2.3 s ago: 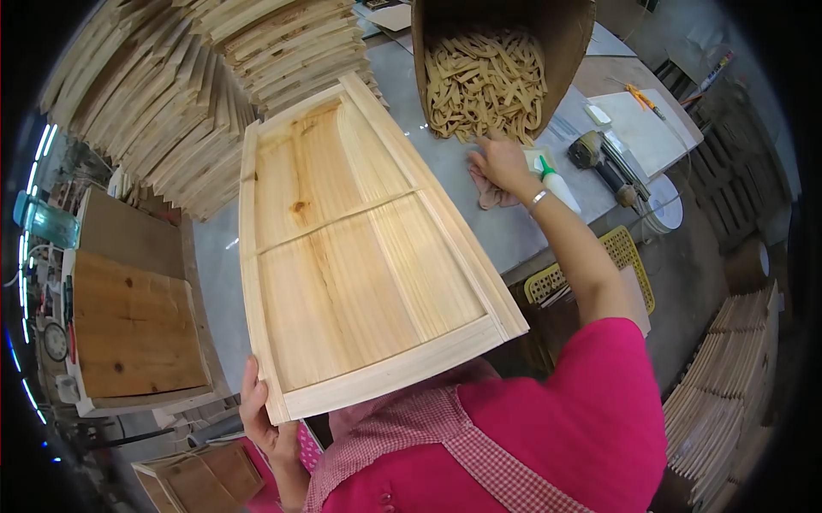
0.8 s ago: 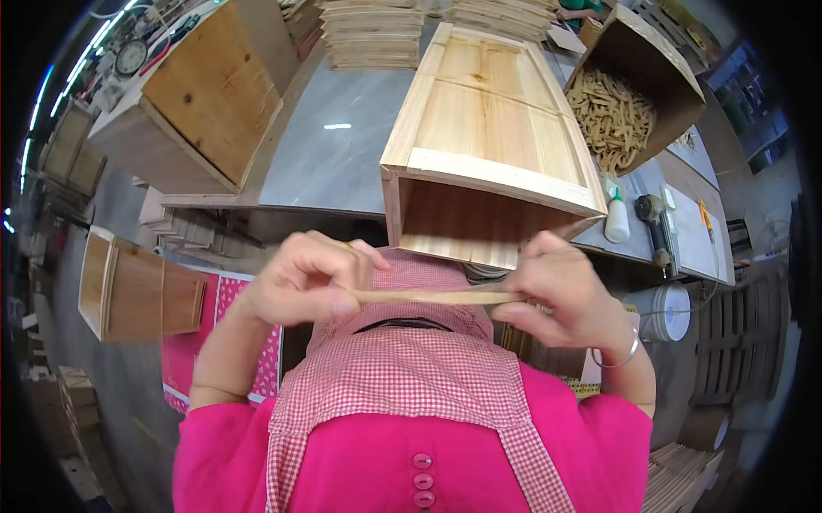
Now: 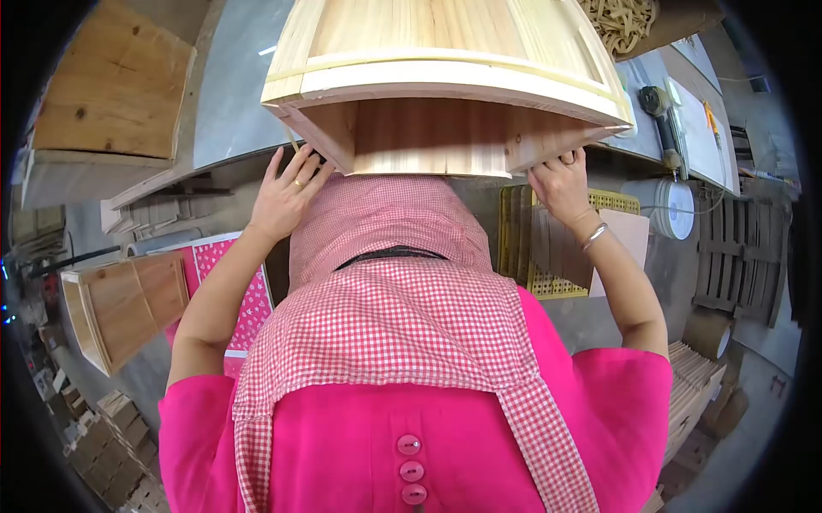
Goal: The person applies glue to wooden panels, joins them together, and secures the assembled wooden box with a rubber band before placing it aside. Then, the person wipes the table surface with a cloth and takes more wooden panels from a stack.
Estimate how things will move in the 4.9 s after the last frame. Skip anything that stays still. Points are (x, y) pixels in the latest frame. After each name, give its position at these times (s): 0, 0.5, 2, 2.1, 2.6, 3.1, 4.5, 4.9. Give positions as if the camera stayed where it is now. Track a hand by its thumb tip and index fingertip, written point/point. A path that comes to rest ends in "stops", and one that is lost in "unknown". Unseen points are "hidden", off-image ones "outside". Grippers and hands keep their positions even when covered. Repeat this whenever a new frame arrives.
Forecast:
tapered wooden box with X-braced sides: (443, 77) (440, 14) outside outside outside outside outside outside
tan rubber band: (443, 58) (383, 93) stops
left hand: (308, 189)/(328, 165) outside/(271, 1) outside outside outside unknown
right hand: (532, 171)/(537, 168) (624, 25)/(614, 20) outside outside outside outside unknown

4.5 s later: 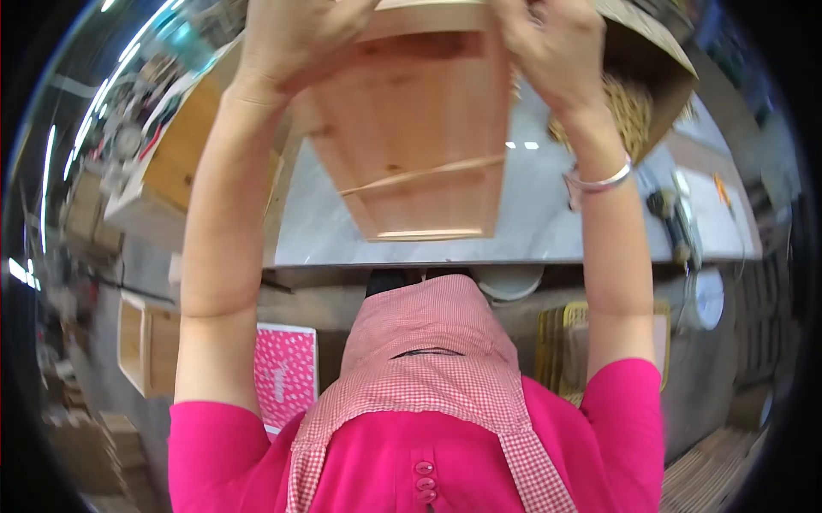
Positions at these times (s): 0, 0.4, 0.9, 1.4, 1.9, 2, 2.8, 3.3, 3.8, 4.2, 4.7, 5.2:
tapered wooden box with X-braced sides: (414, 126) (359, 130) (405, 106) (404, 112) (409, 133) (414, 145) (361, 124) (348, 119) (331, 120) (384, 100) (333, 76) (316, 82)
tan rubber band: (424, 173) (424, 173) (452, 185) (457, 182) (444, 161) (358, 141) stops
pink cloth: (573, 190) (573, 190) (573, 190) (573, 190) (573, 190) (573, 190) (573, 190) (573, 190) (489, 220) (512, 174) (425, 110) (497, 131)
left hand: outside (270, 40)/(262, 28) (318, 97)/(326, 104) (323, 107)/(326, 121) (321, 164)/(330, 178) (303, 164)/(316, 174) (290, 111)/(305, 110) (270, 133)/(277, 115) (242, 129)/(258, 118) (353, 17)/outside (222, 22)/(228, 31) (206, 30)/(213, 35)
right hand: outside outside outside outside outside outside (401, 249)/(401, 229) (476, 188)/(475, 176) (452, 244)/(450, 228) (517, 181)/(517, 171) (433, 110)/(428, 100) (502, 131)/(500, 128)

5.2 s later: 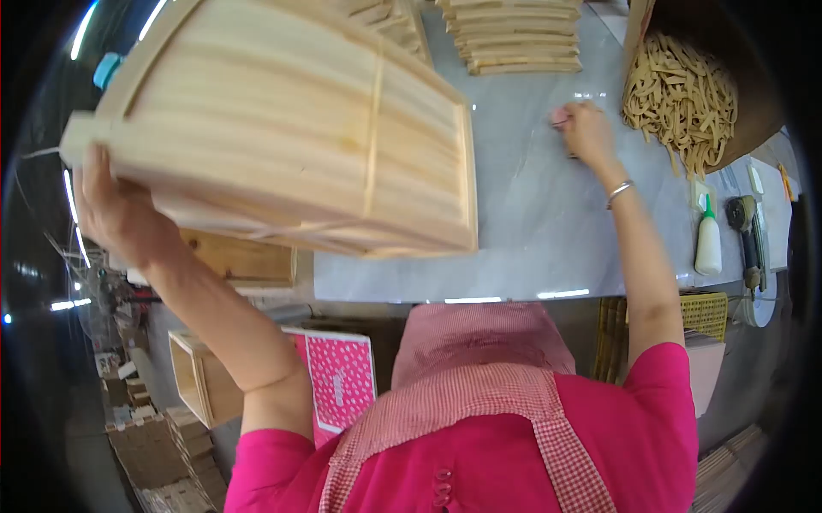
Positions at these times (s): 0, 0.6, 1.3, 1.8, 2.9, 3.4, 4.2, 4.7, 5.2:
tapered wooden box with X-braced sides: (283, 135) (313, 338) (212, 284) (227, 271) (246, 93) (267, 98) (167, 20) (317, 63) (346, 79)
pink cloth: (561, 118) (603, 158) stops
left hand: (90, 147)/(107, 138) (147, 184)/(96, 164) (107, 201)/(101, 188) (113, 195)/(103, 176) unknown
right hand: (568, 119)/(565, 113) (456, 76)/(456, 17) (126, 50)/(135, 40) (146, 34)/(184, 11) unknown

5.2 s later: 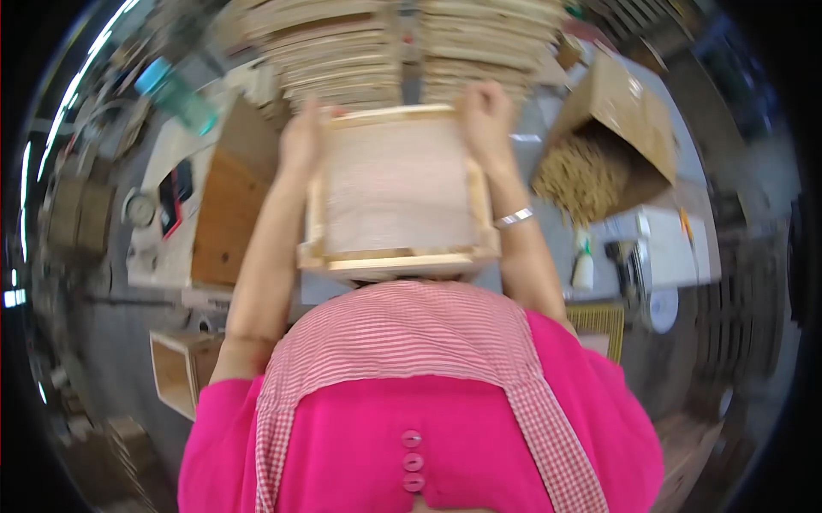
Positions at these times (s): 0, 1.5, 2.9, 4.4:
tapered wooden box with X-braced sides: (396, 192) (385, 196) (380, 185) (386, 190)
tan rubber band: hidden (594, 164) (389, 180) (405, 276)
left hand: (314, 98)/(340, 116) (304, 106)/(325, 126) (289, 222)/(274, 210) (305, 187)/(285, 146)
right hand: (469, 86)/(466, 94) (590, 158)/(590, 159) (500, 169)/(524, 170) (468, 152)/(463, 121)

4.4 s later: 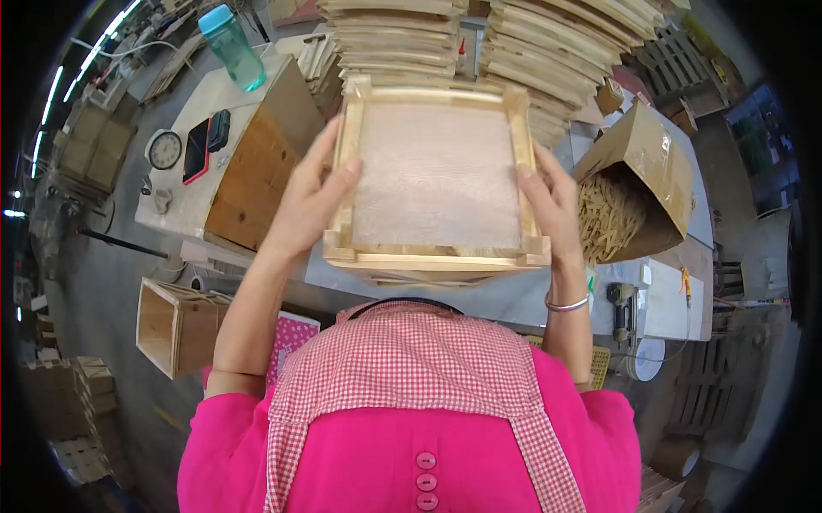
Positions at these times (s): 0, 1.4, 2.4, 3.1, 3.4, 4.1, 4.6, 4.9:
tapered wooden box with X-braced sides: (437, 182) (429, 192) (399, 231) (427, 207) (379, 231) (320, 246) (316, 216) (320, 208)
tan rubber band: hidden hidden (479, 3) (479, 3) (353, 211) (355, 210) (407, 144) (405, 145)
left hand: (361, 159)/(346, 117) (342, 175)/(351, 181) (281, 126)/(362, 131) (320, 226)/(362, 222) (330, 197)/(341, 201) (290, 183)/(304, 177) (361, 76)/(366, 78) (367, 80)/(370, 81)
right hand: (519, 166)/(517, 137) (500, 197)/(506, 172) (578, 271)/(545, 208) (561, 262)/(548, 246) (369, 271)/(354, 245) (341, 262)/(320, 243) (348, 262)/(323, 241) (349, 259)/(322, 239)

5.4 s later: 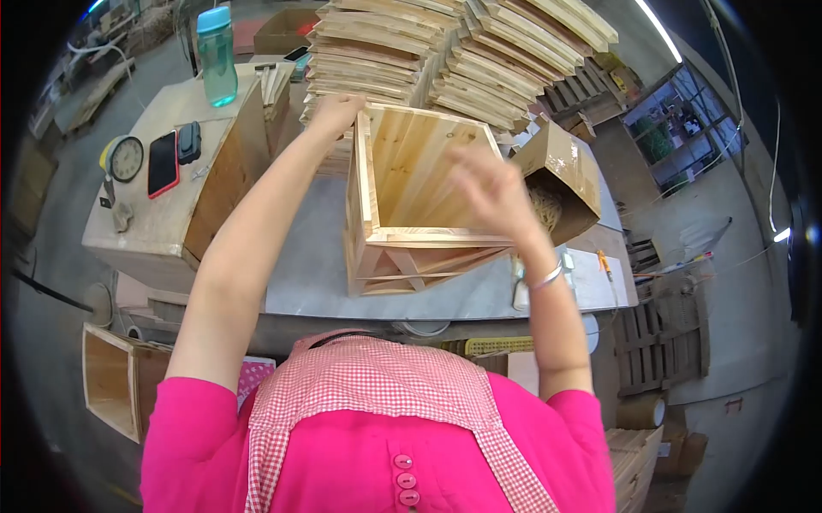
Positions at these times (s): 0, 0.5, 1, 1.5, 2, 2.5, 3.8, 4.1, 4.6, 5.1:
tapered wooden box with X-braced sides: (424, 199) (419, 199) (459, 201) (500, 203) (501, 193) (503, 185) (476, 179) (476, 181) (472, 191) (484, 189)
tan rubber band: (353, 160) (408, 167) (469, 178) (529, 192) (542, 202) hidden (476, 163) (501, 173) (527, 188) hidden
left hand: (363, 98)/(364, 109) (362, 101)/(364, 106) (509, 195)/(501, 155) (520, 244)/(534, 218) (518, 245)/(533, 218) (516, 244)/(535, 217) (497, 231)/(491, 174) (500, 248)/(503, 164) (488, 250)/(485, 204) (475, 199)/(465, 166)
right hand: (454, 178)/(449, 151) (483, 134)/(482, 124) (520, 203)/(503, 216) (523, 214)/(519, 221) (523, 226)/(520, 233) (521, 165)/(513, 157) (505, 140)/(496, 134) (503, 174)/(509, 181) (528, 240)/(533, 244) (545, 179)/(543, 166)

